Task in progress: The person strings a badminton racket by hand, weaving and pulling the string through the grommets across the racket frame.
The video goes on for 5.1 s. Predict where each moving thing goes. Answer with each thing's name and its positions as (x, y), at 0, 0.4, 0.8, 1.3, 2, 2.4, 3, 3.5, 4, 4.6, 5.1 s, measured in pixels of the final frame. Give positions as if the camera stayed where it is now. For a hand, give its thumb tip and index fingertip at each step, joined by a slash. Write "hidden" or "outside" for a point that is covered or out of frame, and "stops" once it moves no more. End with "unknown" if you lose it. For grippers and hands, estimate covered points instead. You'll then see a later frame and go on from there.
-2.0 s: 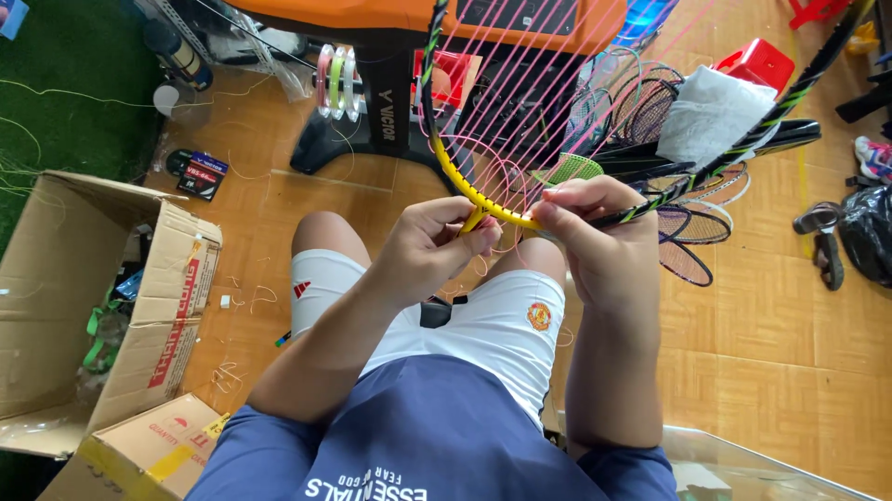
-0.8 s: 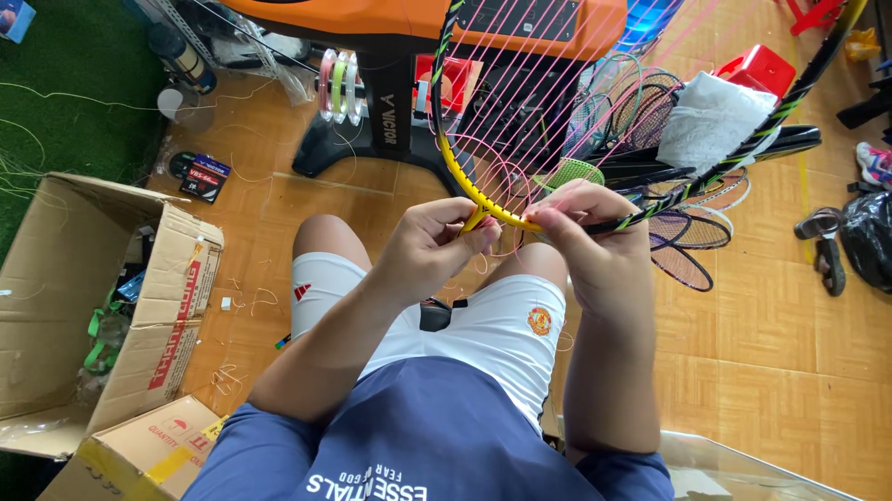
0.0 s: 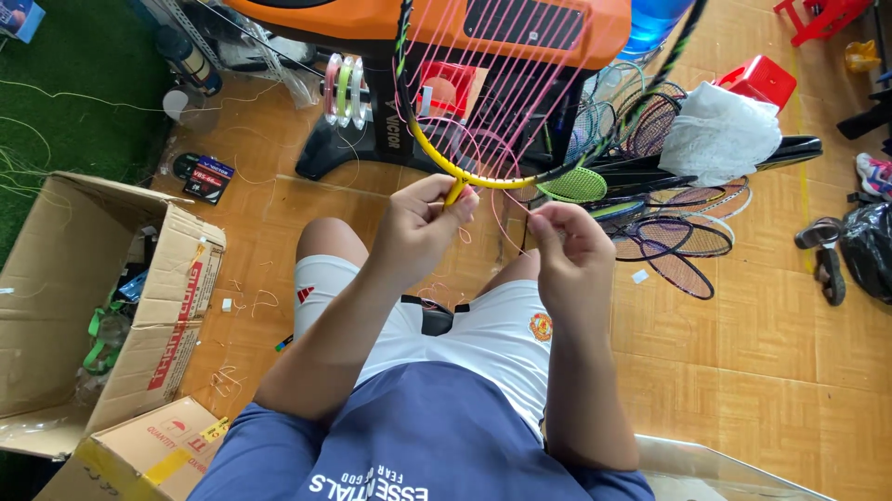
yellow and black badminton racket: (463, 177) (446, 159) (425, 157) (468, 189) (433, 153) (440, 155) (475, 181) (460, 164) (503, 188) (507, 185) (570, 229)
pink racket string: (495, 160) (494, 179) (503, 188) (491, 172) (500, 178) (493, 209) (506, 203) (518, 192) (524, 176) (547, 172) (587, 268)
left hand: (472, 199)/(476, 200) (457, 181)/(459, 185) (436, 180)/(439, 183) (475, 214)/(480, 209) (441, 174)/(446, 178) (450, 176)/(453, 186) (481, 206)/(489, 207) (469, 186)/(472, 192) (507, 211)/(512, 214) (504, 213)/(512, 213) (556, 256)/(562, 260)
right hand: (534, 219)/(536, 213) (673, 240)/(659, 242) (807, 301)/(802, 301) (509, 212)/(511, 212) (661, 252)/(661, 254) (644, 252)/(646, 244) (552, 227)/(554, 226) (718, 305)/(718, 304) (564, 228)/(567, 214) (540, 226)/(554, 220) (604, 349)/(607, 347)

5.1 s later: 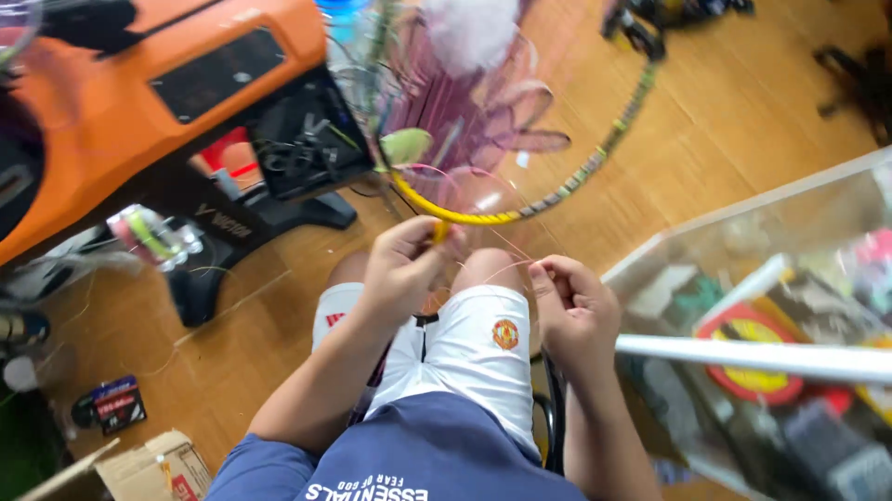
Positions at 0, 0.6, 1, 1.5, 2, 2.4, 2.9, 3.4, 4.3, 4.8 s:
yellow and black badminton racket: (446, 216) (543, 256) (552, 251) (524, 214) (515, 237) (512, 239) (486, 225) (490, 221) (450, 213) (467, 226)
pink racket string: (481, 230) (578, 241) (590, 236) (558, 234) (550, 254) (545, 230) (511, 243) (536, 246) (504, 235) (505, 253)
left hand: (454, 242)/(460, 241) (549, 284)/(554, 279) (551, 283)/(552, 279) (525, 241)/(530, 238) (515, 264)/(520, 260) (513, 267)/(515, 267) (489, 253)/(494, 249) (491, 251)/(494, 251) (452, 243)/(456, 245) (469, 255)/(471, 257)
right hand: (538, 274)/(538, 269) (602, 286)/(602, 285) (582, 286)/(580, 286) (598, 326)/(598, 331) (578, 297)/(583, 282) (550, 264)/(551, 265) (584, 297)/(583, 293) (661, 317)/(662, 308) (656, 284)/(656, 286) (544, 269)/(541, 261)

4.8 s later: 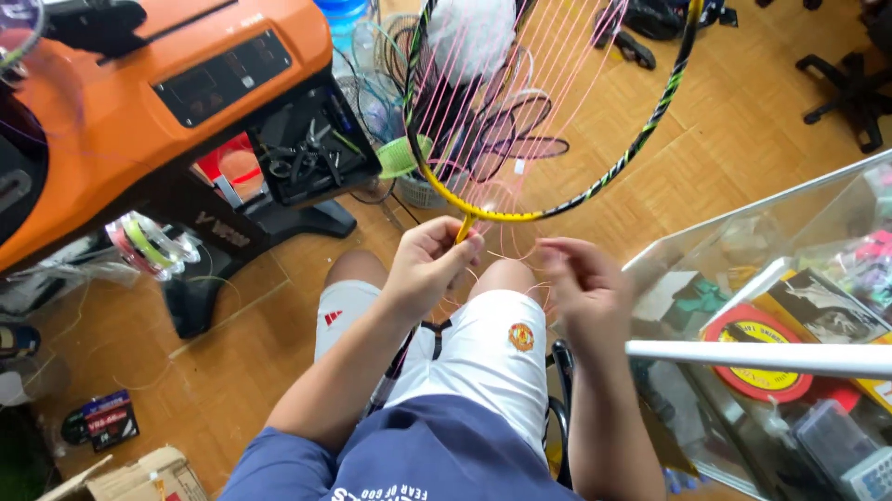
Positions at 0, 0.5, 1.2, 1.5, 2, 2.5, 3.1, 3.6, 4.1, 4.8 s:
yellow and black badminton racket: (470, 212) (466, 209) (479, 214) (495, 227) (492, 228) (493, 226) (519, 231) (530, 251) (463, 205) (503, 234)
pink racket string: (509, 237) (500, 234) (516, 211) (527, 207) (522, 210) (532, 243) (560, 256) (569, 236) (492, 240) (540, 221)
left hand: (473, 240)/(474, 242) (469, 239)/(470, 240) (485, 242)/(486, 244) (499, 256)/(500, 255) (494, 258)/(497, 255) (494, 256)/(495, 258) (521, 259)/(519, 264) (532, 281)/(535, 278) (466, 235)/(469, 240) (504, 265)/(507, 261)
right hand: (548, 251)/(545, 245) (527, 237)/(525, 235) (583, 272)/(594, 255) (541, 250)/(552, 238) (531, 252)/(533, 243) (554, 269)/(553, 265) (626, 303)/(629, 289) (571, 277)/(566, 273) (589, 314)/(587, 312) (542, 257)/(554, 251)

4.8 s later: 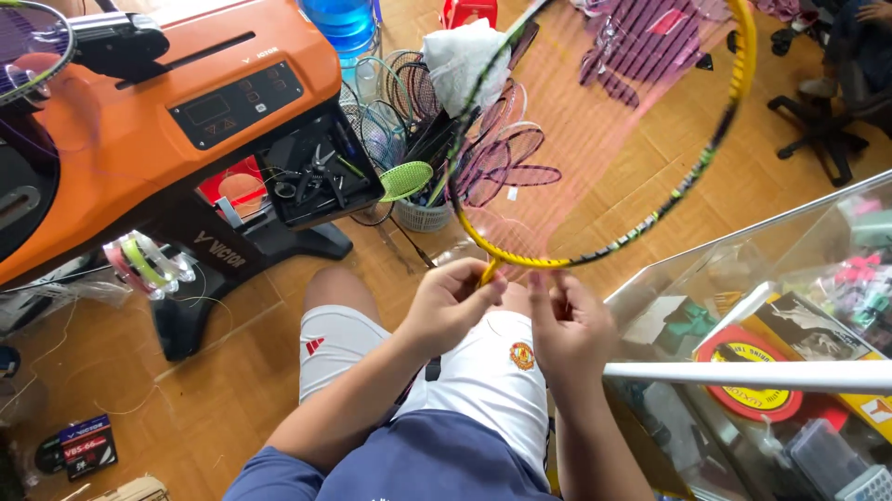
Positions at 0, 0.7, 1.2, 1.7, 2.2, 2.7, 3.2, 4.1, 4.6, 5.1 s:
yellow and black badminton racket: (498, 256) (496, 250) (479, 240) (500, 276) (431, 242) (424, 229) (447, 248) (442, 228) (471, 251) (455, 242)
pink racket string: (532, 244) (530, 271) (518, 275) (530, 265) (471, 278) (462, 273) (477, 274) (471, 269) (498, 268) (485, 268)
left hand: (499, 286)/(501, 282) (498, 283)/(502, 278) (482, 268)/(485, 267) (499, 306)/(505, 301) (437, 273)/(442, 273) (431, 260)/(436, 259) (453, 280)/(455, 277) (445, 259)/(449, 258) (475, 286)/(478, 280) (459, 275)/(464, 271)
right hand: (535, 278)/(547, 272) (550, 317)/(544, 315) (605, 318)/(608, 317) (537, 294)/(543, 287) (565, 297)/(569, 300) (586, 301)/(595, 289) (495, 263)/(497, 261) (629, 309)/(631, 307) (518, 276)/(522, 265) (544, 284)/(544, 280)

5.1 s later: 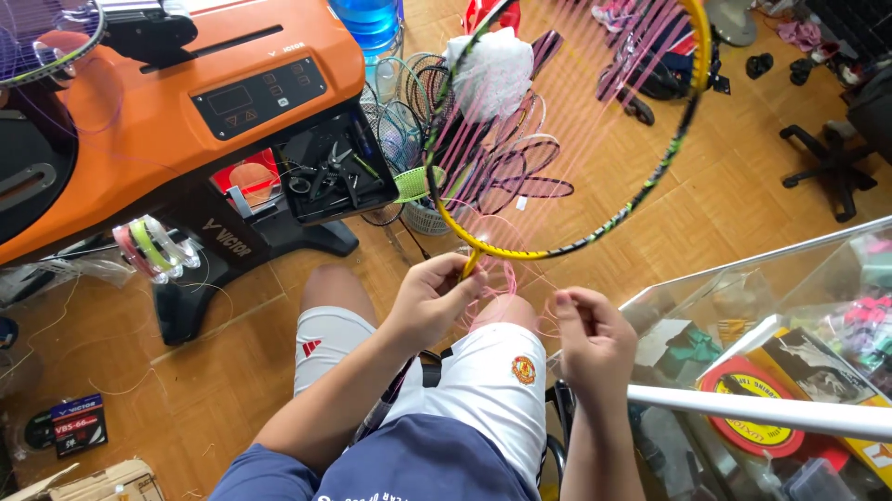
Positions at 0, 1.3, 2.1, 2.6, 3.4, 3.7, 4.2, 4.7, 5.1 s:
yellow and black badminton racket: (478, 248) (501, 271) (439, 218) (437, 217) (460, 229) (436, 214) (386, 191) (405, 200) (452, 226)
pink racket string: (505, 276) (525, 291) (480, 248) (473, 251) (478, 266) (466, 250) (512, 261) (476, 279) (492, 265)
left hand: (479, 281)/(484, 277) (498, 304)/(502, 298) (445, 248)/(450, 247) (444, 248)/(451, 246) (459, 261)/(464, 253) (440, 243)/(445, 242) (396, 217)/(399, 218) (415, 230)/(417, 231) (456, 262)/(460, 255)
right hand: (563, 297)/(563, 294) (538, 294)/(538, 288) (613, 305)/(616, 310) (631, 301)/(636, 300) (524, 264)/(518, 272) (594, 295)/(597, 319) (670, 321)/(671, 353) (610, 320)/(640, 291) (527, 289)/(530, 264)

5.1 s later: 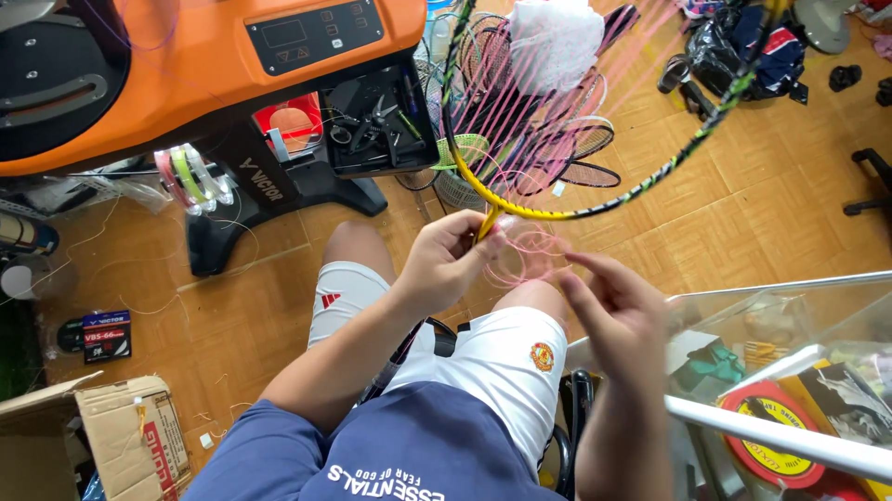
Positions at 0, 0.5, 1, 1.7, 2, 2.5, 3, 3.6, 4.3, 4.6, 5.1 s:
yellow and black badminton racket: (498, 205) (508, 216) (445, 164) (487, 197) (506, 218) (476, 189) (449, 168) (479, 191) (509, 217) (478, 185) (469, 182)
pink racket string: (532, 250) (536, 256) (491, 201) (517, 244) (525, 244) (511, 222) (489, 196) (522, 215) (532, 250) (514, 206) (507, 198)
left hand: (496, 242)/(501, 236) (507, 253)/(510, 247) (451, 196)/(453, 196) (488, 233)/(492, 231) (502, 255)/(506, 247) (477, 223)/(481, 222) (454, 203)/(456, 204) (480, 229)/(485, 225) (502, 249)/(507, 242) (476, 220)/(480, 220) (474, 216)/(475, 217)
right hand: (568, 282)/(574, 255) (563, 255)/(561, 247) (713, 315)/(706, 313) (609, 274)/(613, 258) (547, 247)/(548, 245) (600, 273)/(600, 275) (668, 316)/(669, 320) (601, 295)/(607, 280) (567, 269)/(568, 267) (611, 302)/(609, 299) (646, 327)/(644, 327)

